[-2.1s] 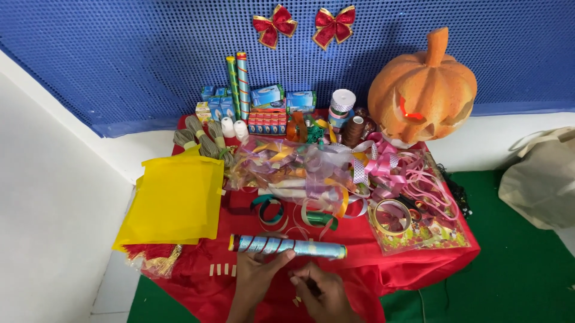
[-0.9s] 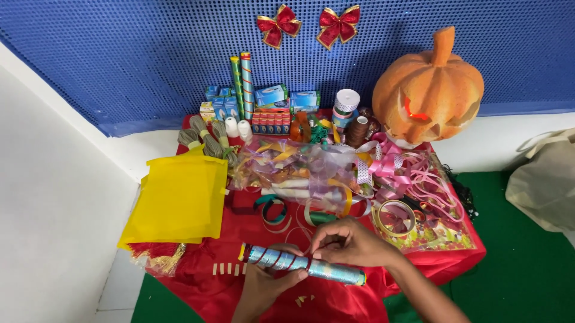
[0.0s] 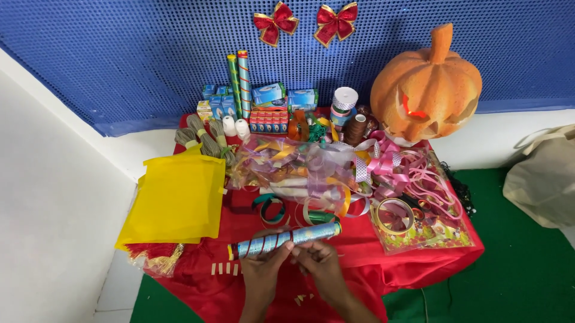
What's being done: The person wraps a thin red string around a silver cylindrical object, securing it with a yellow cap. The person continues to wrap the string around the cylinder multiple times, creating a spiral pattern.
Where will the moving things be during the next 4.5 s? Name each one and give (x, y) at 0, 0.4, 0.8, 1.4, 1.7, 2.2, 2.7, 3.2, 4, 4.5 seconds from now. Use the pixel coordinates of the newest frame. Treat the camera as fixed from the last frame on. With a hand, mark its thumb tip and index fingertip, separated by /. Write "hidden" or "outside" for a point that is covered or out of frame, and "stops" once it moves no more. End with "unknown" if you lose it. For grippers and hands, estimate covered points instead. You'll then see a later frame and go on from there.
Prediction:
silver-blue foil cylinder with yellow cap: (285, 240) (285, 241) (291, 243) (289, 243) (289, 244) (285, 245) (283, 246) (280, 248) (222, 252) (231, 253)
thin red string: (269, 243) (270, 243) (273, 242) (275, 238) (275, 238) (272, 240) (271, 241) (267, 239) (204, 241) (214, 241)
left hand: (291, 243)/(282, 233) (293, 242)/(286, 235) (296, 245)/(293, 240) (295, 251)/(291, 235) (300, 256)/(293, 235) (300, 256)/(291, 242) (296, 257)/(291, 241) (288, 256)/(282, 238) (226, 257)/(225, 245) (234, 258)/(232, 245)
right hand: (294, 250)/(293, 253) (300, 256)/(300, 253) (303, 248)/(304, 241) (304, 245)/(303, 241) (301, 247)/(304, 243) (299, 253)/(300, 249) (298, 255)/(302, 244) (298, 267)/(296, 249) (277, 280)/(273, 277) (273, 281)/(268, 275)

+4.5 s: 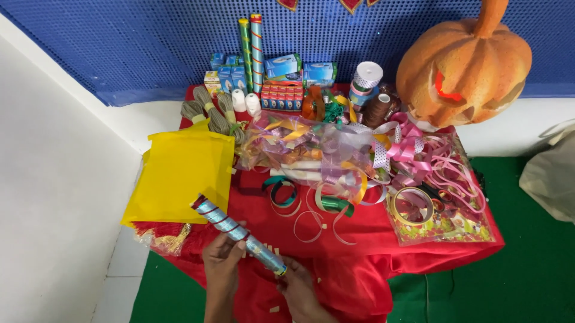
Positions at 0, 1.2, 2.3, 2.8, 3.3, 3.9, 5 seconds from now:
silver-blue foil cylinder with yellow cap: (240, 235) (297, 260) (304, 263) (305, 262) (306, 259) (308, 266) (301, 258)
thin red string: (223, 223) (287, 240) (293, 240) (293, 239) (292, 238) (292, 242) (287, 239)
left hand: (244, 241)/(242, 227) (305, 267)/(306, 254) (311, 270)/(313, 258) (311, 268)/(313, 257) (314, 271)/(315, 256) (312, 272)/(315, 263) (306, 266)/(309, 249)
right hand: (281, 263)/(276, 257) (311, 269)/(311, 270) (313, 272)/(315, 271) (312, 268)/(312, 270) (313, 267)/(318, 267) (315, 273)/(320, 271) (330, 284)/(326, 261)

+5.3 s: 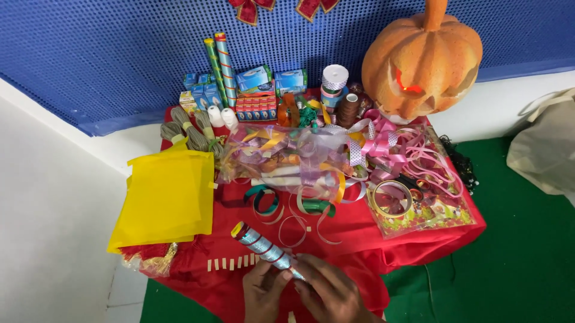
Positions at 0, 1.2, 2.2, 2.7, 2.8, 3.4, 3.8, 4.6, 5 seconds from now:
silver-blue foil cylinder with yellow cap: (279, 260) (283, 257) (283, 256) (284, 255) (285, 255) (291, 261) (292, 263) (288, 254) (262, 237)
thin red string: (266, 249) (269, 246) (270, 246) (271, 246) (273, 245) (276, 244) (277, 246) (272, 238) (243, 228)
small piece of beige tape: hidden hidden hidden hidden hidden (299, 267) (301, 269) (294, 257) (270, 239)
left hand: (290, 270)/(290, 253) (293, 267)/(293, 250) (293, 268)/(296, 252) (295, 268)/(297, 251) (295, 266)/(296, 250) (294, 267)/(299, 249) (296, 269)/(302, 251) (292, 259)/(294, 243) (267, 242)/(264, 227)
right hand: (299, 280)/(295, 263) (302, 272)/(301, 261) (300, 274)/(301, 263) (297, 275)/(303, 262) (299, 274)/(304, 260) (301, 265)/(298, 254) (301, 263)/(303, 258) (304, 244)/(297, 239) (305, 261)/(302, 253)

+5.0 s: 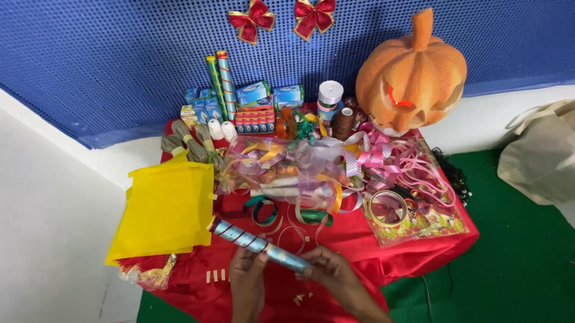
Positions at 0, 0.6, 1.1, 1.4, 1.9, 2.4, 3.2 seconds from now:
silver-blue foil cylinder with yellow cap: (261, 247) (253, 238) (252, 237) (254, 237) (263, 227) (264, 226) (262, 233)
thin red string: (243, 238) (235, 229) (234, 228) (237, 228) (250, 214) (253, 213) (251, 221)
left hand: (266, 251)/(263, 236) (266, 245)/(267, 232) (266, 243)/(263, 234) (266, 243)/(261, 232) (279, 245)/(274, 237) (276, 244)/(271, 236) (264, 242)/(269, 227)
right hand: (304, 270)/(301, 262) (307, 258)/(297, 247) (303, 262)/(296, 249) (300, 258)/(295, 251) (302, 255)/(294, 252) (297, 262)/(292, 252) (292, 271)/(291, 264)

